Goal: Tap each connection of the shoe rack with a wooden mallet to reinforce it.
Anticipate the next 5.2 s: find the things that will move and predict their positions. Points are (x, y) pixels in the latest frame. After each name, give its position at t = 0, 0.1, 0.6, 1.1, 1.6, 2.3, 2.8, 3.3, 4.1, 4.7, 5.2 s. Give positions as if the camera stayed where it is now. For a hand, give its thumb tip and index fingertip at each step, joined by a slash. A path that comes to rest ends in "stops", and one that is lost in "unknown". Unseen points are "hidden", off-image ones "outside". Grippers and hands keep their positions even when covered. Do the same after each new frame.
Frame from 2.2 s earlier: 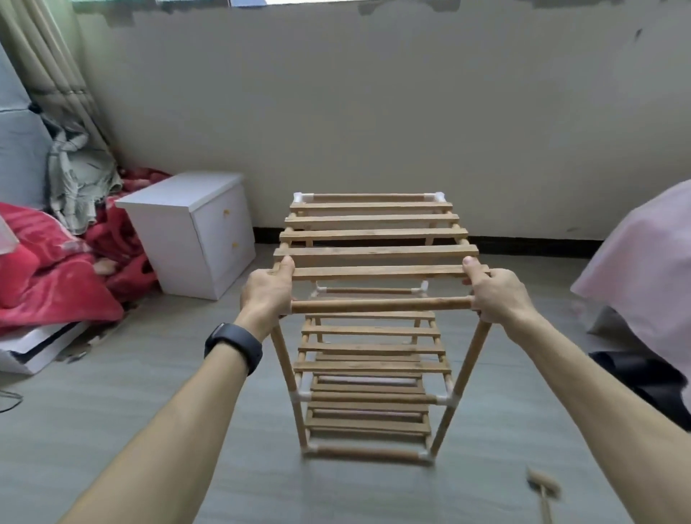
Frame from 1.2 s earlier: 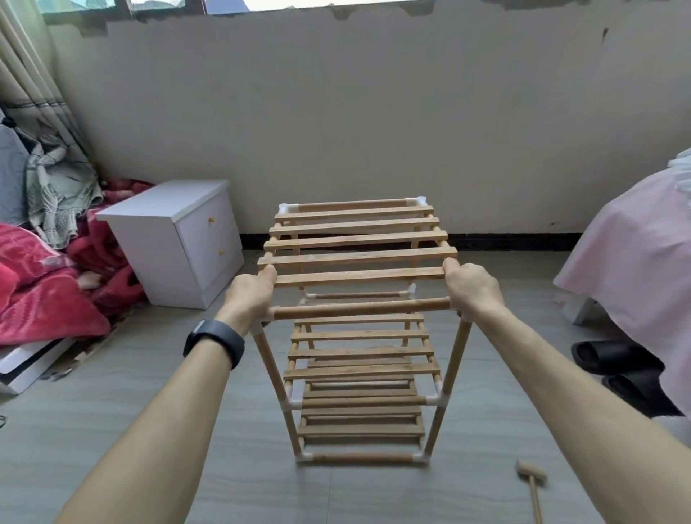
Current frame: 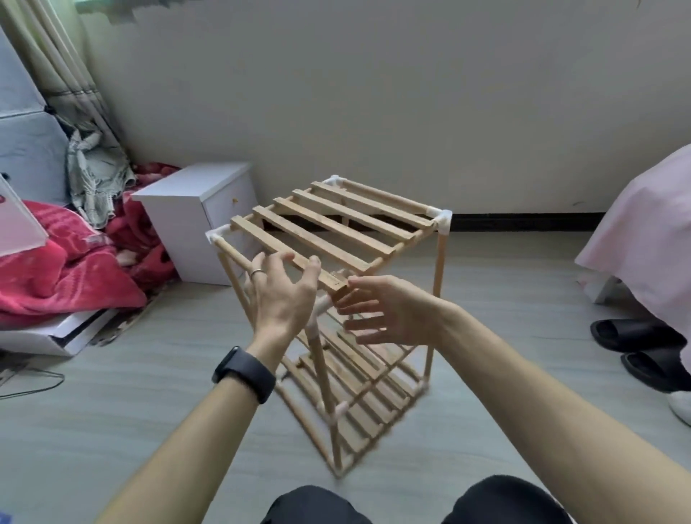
wooden slatted shoe rack: (340, 308) (337, 306) (329, 305) (341, 283) (346, 279) (344, 279) (341, 278) (343, 286) (354, 283) (345, 294) (344, 294)
small wooden mallet: (530, 443) (530, 443) (530, 443) (530, 443) (530, 443) (530, 443) (530, 443) (530, 443) (482, 420) (452, 255) (459, 227)
left hand: (316, 259)/(296, 254) (301, 269)/(286, 258) (311, 287)/(270, 258) (383, 342)/(385, 318) (412, 353)/(415, 344) (405, 356)/(413, 342) (395, 354)/(398, 333) (408, 354)/(406, 347) (417, 363)/(413, 365) (358, 298)/(365, 246) (358, 303)/(367, 243)
right hand: (346, 283)/(341, 313) (370, 289)/(366, 314) (422, 274)/(427, 268) (417, 312)/(416, 311) (418, 332)/(421, 335) (406, 283)/(417, 303) (405, 285)/(411, 305) (467, 392)/(477, 401) (495, 455)/(491, 448) (487, 278)/(477, 286) (502, 257)/(490, 264)

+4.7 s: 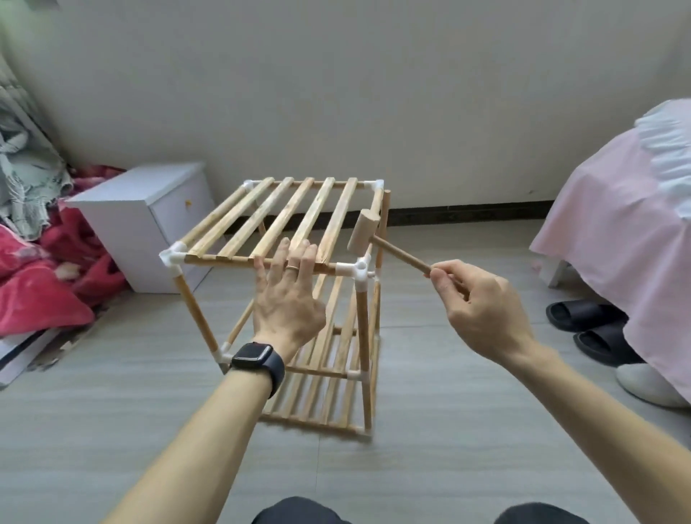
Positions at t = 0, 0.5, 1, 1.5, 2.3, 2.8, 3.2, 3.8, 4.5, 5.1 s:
wooden slatted shoe rack: (297, 297) (298, 296) (299, 296) (302, 303) (286, 312) (281, 318) (274, 315) (273, 321) (273, 320) (302, 288)
small wooden mallet: (394, 250) (396, 221) (414, 243) (442, 217) hidden hidden (391, 250) (405, 195) (397, 218) (471, 408)
left hand: (311, 300)/(315, 245) (312, 305)/(316, 242) (326, 249)/(313, 245) (289, 287)/(289, 274) (396, 253)/(393, 230) (382, 254)/(377, 228) (351, 264)/(373, 237) (333, 259)/(338, 256) (328, 258)/(338, 255) (349, 248)/(346, 254)
right hand: (436, 271)/(428, 280) (447, 249)/(436, 257) (465, 266)/(452, 286) (462, 254)/(449, 258) (390, 265)/(379, 264) (380, 265)/(368, 265) (388, 269)/(386, 258) (432, 214)/(421, 219) (428, 236)/(417, 249) (477, 441)/(481, 427)

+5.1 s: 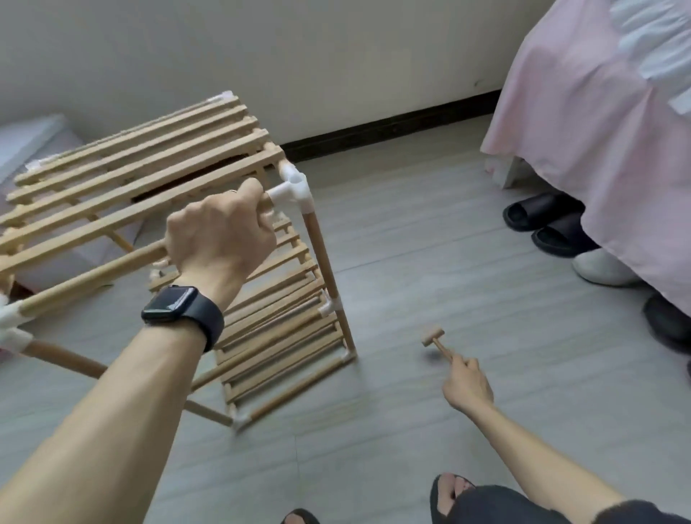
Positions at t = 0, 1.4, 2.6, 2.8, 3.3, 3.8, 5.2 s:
wooden slatted shoe rack: (216, 265) (240, 270) (275, 249) (288, 263) (298, 279) (289, 280) (278, 287)
small wooden mallet: (441, 347) hidden (469, 377) stops
left hand: (247, 205)/(245, 215) (34, 220)/(81, 256) (176, 347)/(191, 348) (219, 376)/(230, 376) (251, 423)/(257, 423) (230, 431)/(229, 417) (183, 340)/(196, 357)
right hand: (451, 377)/(453, 360) (289, 131)/(307, 172) (375, 290)/(377, 293) (385, 324)/(388, 329) (403, 371)/(402, 368) (414, 367)/(408, 343) (377, 276)/(385, 296)

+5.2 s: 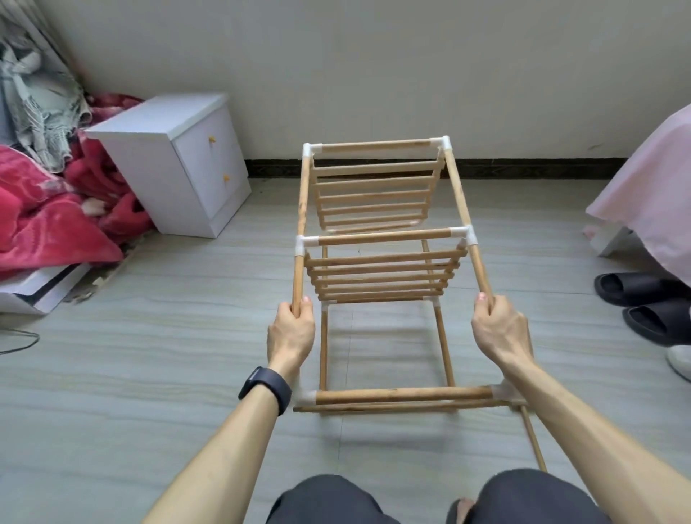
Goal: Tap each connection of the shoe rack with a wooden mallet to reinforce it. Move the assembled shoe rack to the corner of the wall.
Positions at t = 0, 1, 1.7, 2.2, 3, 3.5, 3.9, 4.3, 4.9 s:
wooden slatted shoe rack: (383, 276) (388, 285) (393, 257) (394, 271) (390, 219) outside hidden hidden hidden
left hand: (304, 293)/(305, 311) (302, 258)/(309, 272) (308, 286)/(310, 286) (309, 329)/(306, 312) (310, 126)/(305, 141) outside unknown
right hand: (482, 291)/(481, 313) (479, 223)/(475, 253) (480, 287)/(477, 290) (473, 318)/(469, 312) (476, 133)/(477, 140) outside unknown

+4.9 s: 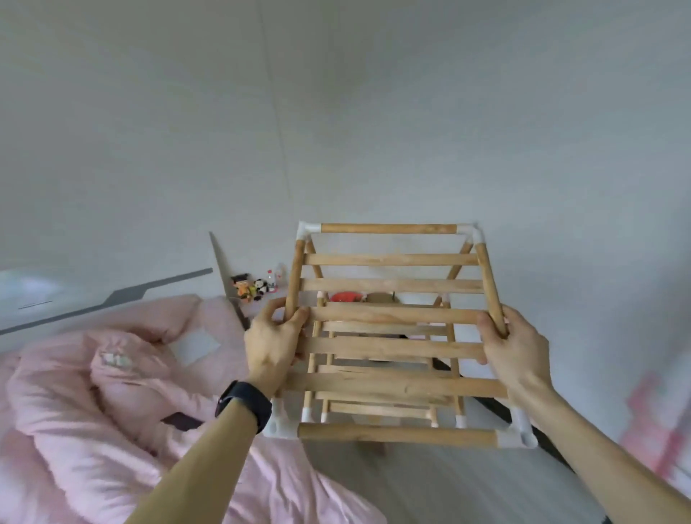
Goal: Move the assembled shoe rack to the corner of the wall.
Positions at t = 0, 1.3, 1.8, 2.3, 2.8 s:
wooden slatted shoe rack: (389, 340) (487, 329) (493, 342) (499, 354) (497, 353)
left hand: (304, 304)/(299, 299) (456, 312)/(455, 316) (469, 322)/(470, 324) (471, 335)/(473, 337) (473, 333)/(473, 335)
right hand: (483, 309)/(481, 310) (530, 332)/(530, 336) (530, 358)/(530, 362) (532, 369)/(535, 372) (524, 368)/(533, 374)

